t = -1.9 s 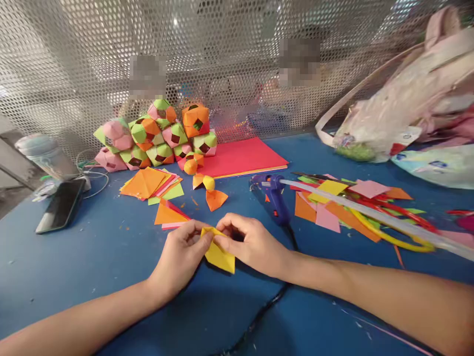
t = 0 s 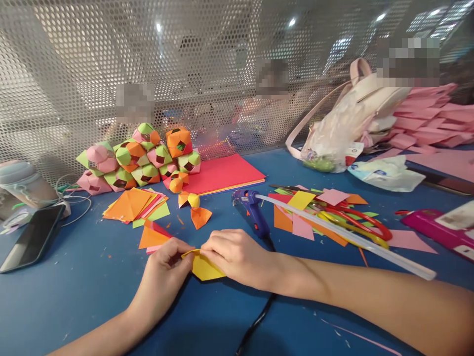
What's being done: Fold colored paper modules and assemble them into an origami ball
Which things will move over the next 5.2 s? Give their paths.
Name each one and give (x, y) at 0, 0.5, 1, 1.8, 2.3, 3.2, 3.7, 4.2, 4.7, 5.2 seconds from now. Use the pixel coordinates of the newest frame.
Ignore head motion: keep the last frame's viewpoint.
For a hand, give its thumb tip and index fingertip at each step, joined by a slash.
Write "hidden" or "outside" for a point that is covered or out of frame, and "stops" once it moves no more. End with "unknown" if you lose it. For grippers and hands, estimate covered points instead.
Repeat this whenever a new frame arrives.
yellow folded paper module: (205, 267) (204, 271) (202, 264) (201, 255) (202, 263) (198, 261) (201, 262) stops
left hand: (193, 254)/(197, 260) (194, 260)/(193, 265) (195, 256)/(191, 264) (201, 252)/(192, 254) (202, 249)/(204, 259) (194, 244)/(204, 250) (191, 247)/(205, 248) (200, 250)/(203, 255) stops
right hand: (204, 251)/(206, 259) (203, 260)/(208, 266) (205, 253)/(201, 258) (206, 250)/(206, 244) (209, 251)/(210, 257) (203, 250)/(203, 254) (206, 245)/(211, 254) (206, 248)/(208, 254) (204, 247)/(206, 255) (203, 247)/(208, 259)

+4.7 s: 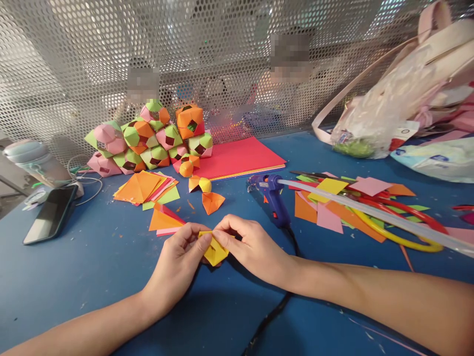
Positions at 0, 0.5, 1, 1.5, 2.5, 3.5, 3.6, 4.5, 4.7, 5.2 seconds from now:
left hand: (212, 233)/(215, 237) (211, 235)/(214, 238) (209, 234)/(211, 238) (211, 235)/(211, 231) (206, 235)/(216, 235) (210, 235)/(212, 251) (209, 235)/(213, 250) (205, 238)/(218, 233) (206, 238)/(219, 232) (212, 235)/(221, 229)
right hand: (215, 232)/(217, 241) (214, 233)/(220, 245) (213, 238)/(214, 241) (218, 232)/(212, 223) (217, 231)/(218, 231) (219, 231)/(214, 233) (219, 233)/(217, 232) (218, 233)/(216, 235) (218, 232)/(214, 233) (218, 230)/(214, 231)

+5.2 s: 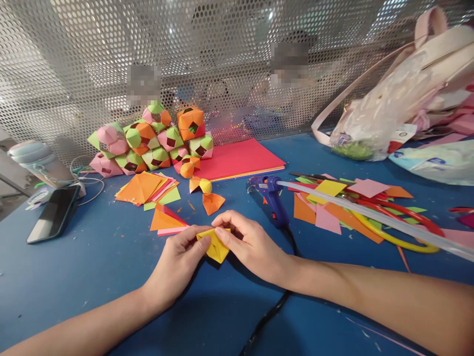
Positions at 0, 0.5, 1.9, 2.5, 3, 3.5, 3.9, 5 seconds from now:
yellow folded paper module: (215, 245) (212, 241) (216, 246) (215, 245) (207, 242) (206, 247) (201, 240) (204, 249)
left hand: (212, 235)/(222, 229) (208, 232)/(218, 228) (207, 231)/(212, 243) (210, 234)/(210, 238) (209, 232)/(202, 239) (208, 237)/(206, 242) (206, 235)/(206, 225) (203, 245)/(208, 235)
right hand: (218, 229)/(215, 230) (217, 228)/(218, 235) (217, 231)/(222, 241) (216, 231)/(219, 240) (215, 234)/(217, 236) (213, 239)/(220, 247) (215, 233)/(216, 241) (216, 241)/(213, 241)

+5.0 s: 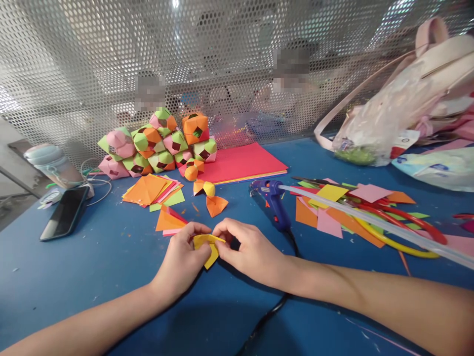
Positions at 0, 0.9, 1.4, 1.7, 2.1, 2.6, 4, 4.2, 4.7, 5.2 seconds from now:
yellow folded paper module: (208, 248) (207, 206) (196, 233) (199, 233) (206, 239) (215, 248) (216, 247) (221, 254) (220, 253) (211, 244)
orange folded paper module: (216, 206) (216, 206) (216, 206) (216, 206) (210, 208) (225, 234) (230, 236) (228, 235) (229, 241) (214, 234)
left hand: (208, 245)/(212, 235) (180, 236)/(195, 222) (194, 225)/(203, 224) (194, 224)/(201, 226) (206, 232)/(206, 230) (217, 240)/(213, 237) (216, 247)/(209, 240) (214, 248)/(215, 247) (213, 246)/(223, 247) (209, 240)/(212, 234)
right hand: (220, 241)/(217, 241) (222, 222)/(209, 212) (220, 242)/(198, 238) (223, 206)/(213, 197) (217, 207)/(211, 206) (231, 232)/(229, 232) (231, 233)/(231, 235) (231, 235)/(232, 235) (225, 240)/(225, 243) (225, 246)/(234, 248)

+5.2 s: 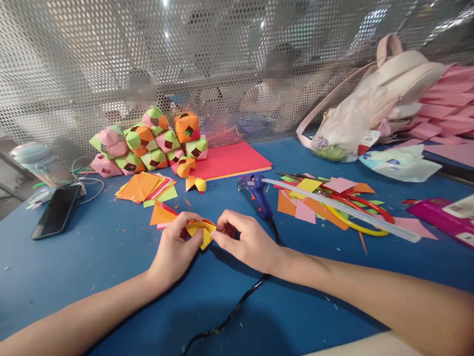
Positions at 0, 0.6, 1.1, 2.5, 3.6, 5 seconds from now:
yellow folded paper module: (201, 233) (211, 225) (209, 224) (208, 248) (211, 240) (209, 245)
orange folded paper module: (204, 222) (204, 235) (211, 213) (207, 238) (220, 246) (209, 257)
left hand: (200, 230)/(203, 224) (200, 224)/(207, 217) (204, 228)/(202, 210) (204, 241)/(205, 238) (214, 235)/(209, 238) (208, 241)/(204, 242)
right hand: (214, 234)/(222, 236) (218, 222)/(228, 231) (215, 223)/(224, 237) (213, 240)/(214, 240) (221, 226)/(223, 233) (215, 241)/(222, 244)

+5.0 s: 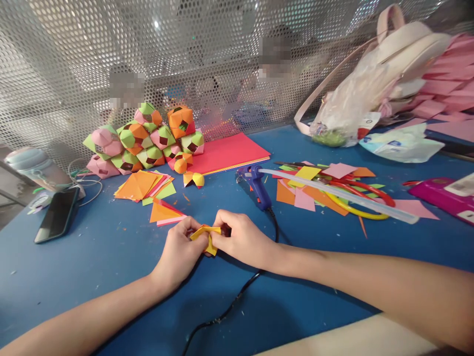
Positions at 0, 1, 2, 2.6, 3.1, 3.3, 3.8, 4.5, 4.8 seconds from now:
yellow folded paper module: (208, 239) (209, 241) (205, 229) (202, 226) (212, 236) (214, 237) (212, 235) (207, 230) (203, 227)
orange folded paper module: (208, 251) (221, 247) (214, 235) (212, 231) (224, 239) (224, 240) (223, 239) (216, 235) (212, 233)
blue hot glue gun: (254, 183) (254, 183) (243, 184) (252, 183) (252, 181) (252, 181) (252, 181) (251, 178) (246, 201)
left hand: (207, 236)/(203, 236) (213, 230)/(213, 239) (209, 223)/(205, 230) (204, 219)/(203, 226) (211, 229)/(213, 235) (212, 228)/(213, 232) (210, 228)/(211, 233) (209, 223)/(205, 230) (207, 222)/(200, 227)
right hand: (214, 235)/(220, 237) (214, 225)/(213, 232) (241, 189)/(245, 189) (256, 189)/(270, 198) (223, 223)/(223, 228) (226, 224)/(229, 230) (221, 222)/(224, 226) (245, 187)/(247, 190) (242, 213)/(243, 212)

